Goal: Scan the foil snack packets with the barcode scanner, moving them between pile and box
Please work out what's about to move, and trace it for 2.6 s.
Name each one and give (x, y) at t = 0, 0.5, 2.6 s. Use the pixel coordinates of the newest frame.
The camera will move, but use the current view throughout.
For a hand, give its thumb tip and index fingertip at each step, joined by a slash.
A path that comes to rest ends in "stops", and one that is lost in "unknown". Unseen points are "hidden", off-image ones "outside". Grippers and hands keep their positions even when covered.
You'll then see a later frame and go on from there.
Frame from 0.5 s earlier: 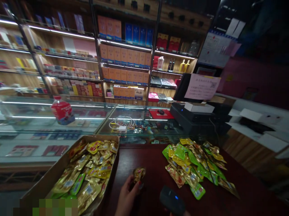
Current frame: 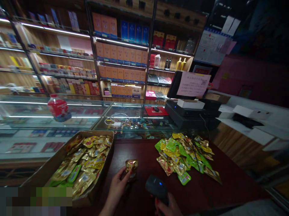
black handheld barcode scanner: (157, 188) (166, 185) (158, 198)
gold foil snack packet: (131, 168) (175, 142) hidden
left hand: (131, 171)/(129, 167) (173, 142)/(170, 142) (129, 182)/(127, 174)
right hand: (156, 199)/(156, 198) (166, 196)/(159, 194) (155, 210)/outside

